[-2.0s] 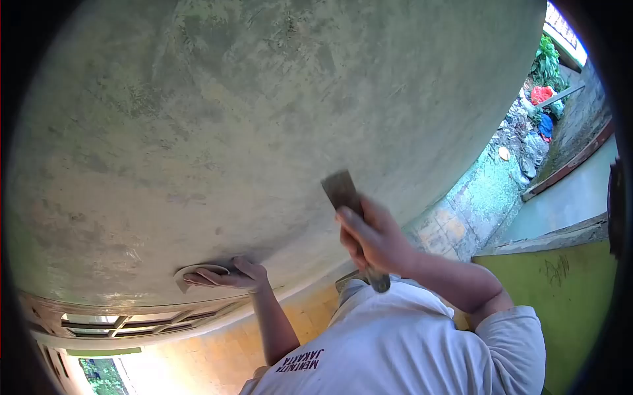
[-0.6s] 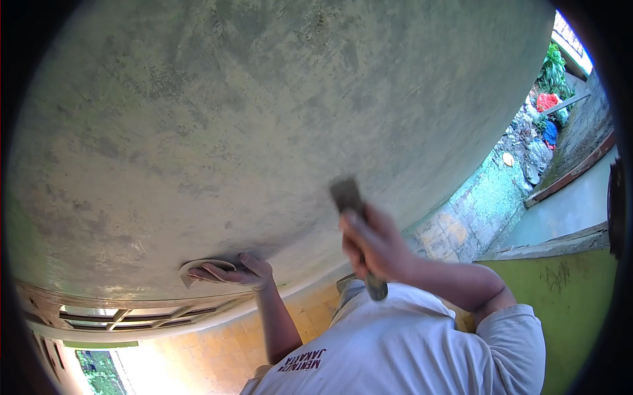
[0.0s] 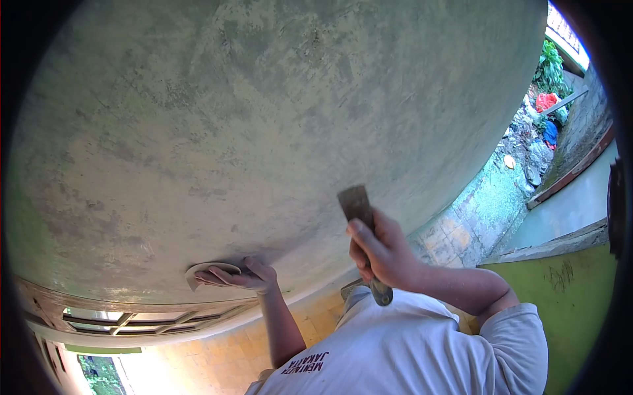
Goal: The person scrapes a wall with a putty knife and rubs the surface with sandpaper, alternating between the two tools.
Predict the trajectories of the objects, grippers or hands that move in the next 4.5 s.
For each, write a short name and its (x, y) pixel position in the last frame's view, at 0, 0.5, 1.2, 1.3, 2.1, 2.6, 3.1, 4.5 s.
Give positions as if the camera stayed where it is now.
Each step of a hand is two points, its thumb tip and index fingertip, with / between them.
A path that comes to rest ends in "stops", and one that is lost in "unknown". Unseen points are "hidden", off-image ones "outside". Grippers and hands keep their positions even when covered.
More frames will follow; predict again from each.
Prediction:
putty knife with dark handle: (367, 246) (369, 232) (370, 234) (372, 236) (372, 247) (367, 234) (369, 250) (350, 237)
right hand: (354, 222)/(357, 237) (354, 205)/(355, 216) (357, 204)/(358, 219) (359, 207)/(361, 224) (357, 217)/(360, 232) (358, 201)/(358, 218) (351, 219)/(355, 237) (335, 203)/(337, 224)

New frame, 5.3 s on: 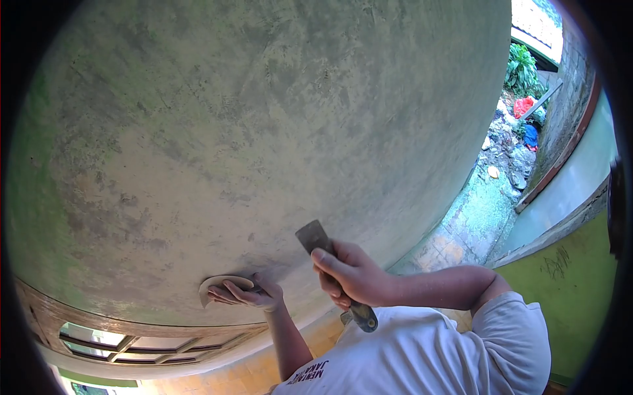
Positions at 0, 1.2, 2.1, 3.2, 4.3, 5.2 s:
putty knife with dark handle: (337, 277) (336, 277) (338, 258) (338, 271) (343, 253) (341, 271)
right hand: (317, 251)/(321, 269) (309, 252)/(317, 270) (314, 226)/(319, 247) (318, 229)/(322, 250) (327, 212)/(324, 235) (320, 234)/(321, 256)

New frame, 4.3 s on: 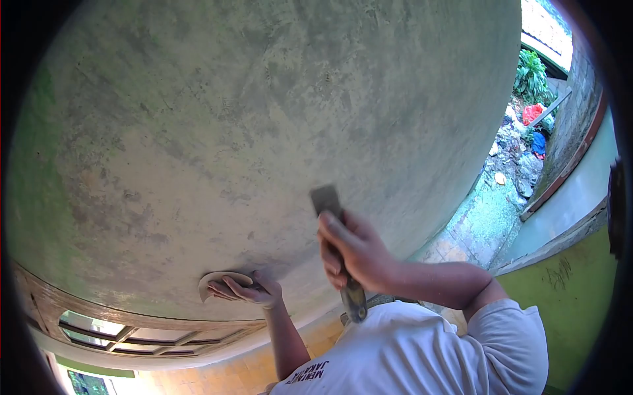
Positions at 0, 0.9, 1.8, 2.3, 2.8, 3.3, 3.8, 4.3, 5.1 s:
putty knife with dark handle: (340, 255) (338, 272) (334, 284) (347, 309) (341, 308) (316, 297) (313, 266) (190, 326) (102, 345)
piece of sandpaper: hidden (224, 283) (224, 283) (223, 282) (230, 280) (134, 302) (171, 287) (213, 303) (222, 300)
right hand: (326, 213)/(323, 236) (319, 235)/(319, 257) (311, 250)/(314, 270) (328, 289)/(329, 298) (342, 338)/(335, 331) (330, 324)/(317, 299) (342, 300)/(327, 264) (168, 350)/(151, 293) (91, 362)/(96, 352)

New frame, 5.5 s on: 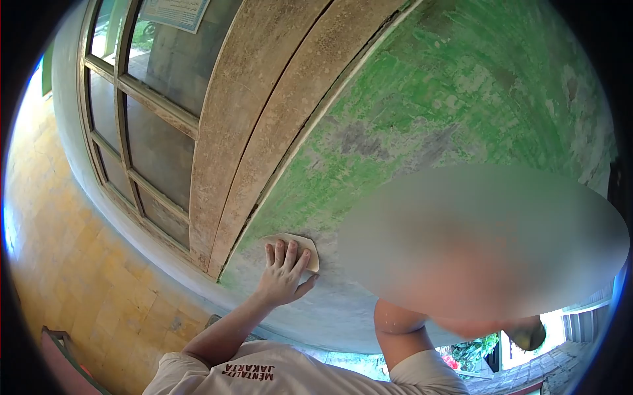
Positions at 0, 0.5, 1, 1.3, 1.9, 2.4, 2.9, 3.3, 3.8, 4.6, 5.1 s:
putty knife with dark handle: (475, 281) (440, 224) (463, 279) (466, 283) (471, 275) (469, 262) (442, 229) (458, 266) (454, 254) (451, 241) (461, 272)
right hand: (530, 299)/(507, 287) (494, 208)/(470, 218) (530, 321)/(503, 309) (522, 321)/(503, 309) (523, 320)/(506, 311) (529, 286)/(494, 278) (498, 246)/(462, 238) (497, 297)/(484, 292) (501, 288)/(472, 274) (510, 294)/(480, 270) (507, 317)/(483, 302)

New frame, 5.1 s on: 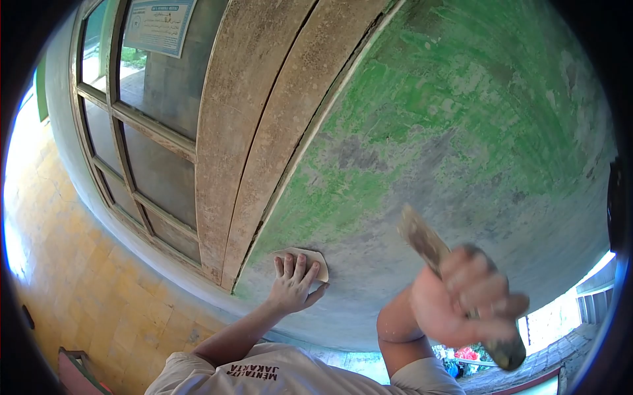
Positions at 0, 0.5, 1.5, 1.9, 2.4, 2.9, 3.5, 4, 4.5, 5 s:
putty knife with dark handle: (462, 286) (457, 291) (444, 273) (445, 285) (442, 281) (451, 306) (455, 306) (348, 322) (349, 346) (360, 342)
right hand: (508, 330)/(485, 314) (494, 338)/(478, 318) (475, 320)/(464, 309) (466, 309)/(453, 299) (460, 310)/(451, 293) (471, 328)/(463, 320) (467, 319)/(461, 312) (331, 332)/(341, 318) (344, 345)/(343, 345) (356, 344)/(356, 343)

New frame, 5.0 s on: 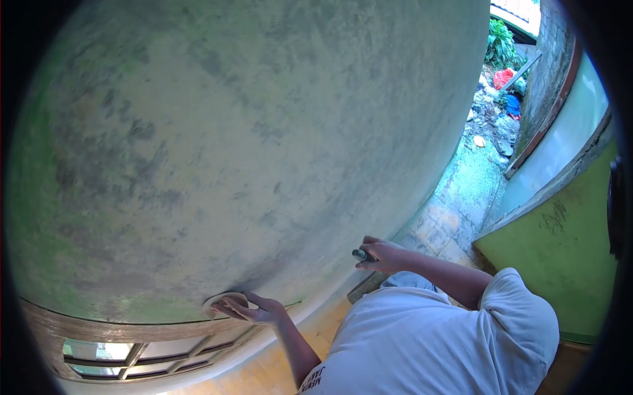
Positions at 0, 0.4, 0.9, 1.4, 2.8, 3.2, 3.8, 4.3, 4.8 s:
putty knife with dark handle: (365, 257) (396, 233) (406, 215) (411, 205) (400, 224) (404, 221) (408, 219) (413, 220) (408, 217)
piece of sandpaper: (226, 304) (227, 310) (281, 304) (347, 329) (343, 228) (343, 239) (173, 280) (91, 255) hidden
left hand: (245, 293)/(223, 295) (239, 300)/(221, 299) (285, 309)/(278, 303) (344, 323)/(341, 322) (344, 235)/(340, 234) (342, 246)/(335, 246) (194, 244)/(152, 281) (127, 204)/(67, 244) unknown
right hand: (360, 266)/(366, 258) (393, 240)/(393, 232) (408, 214)/(403, 207) (434, 184)/(420, 178) (392, 225)/(394, 230) (395, 223)/(397, 229) (397, 217)/(402, 222) (402, 218)/(408, 223) (395, 217)/(403, 223)

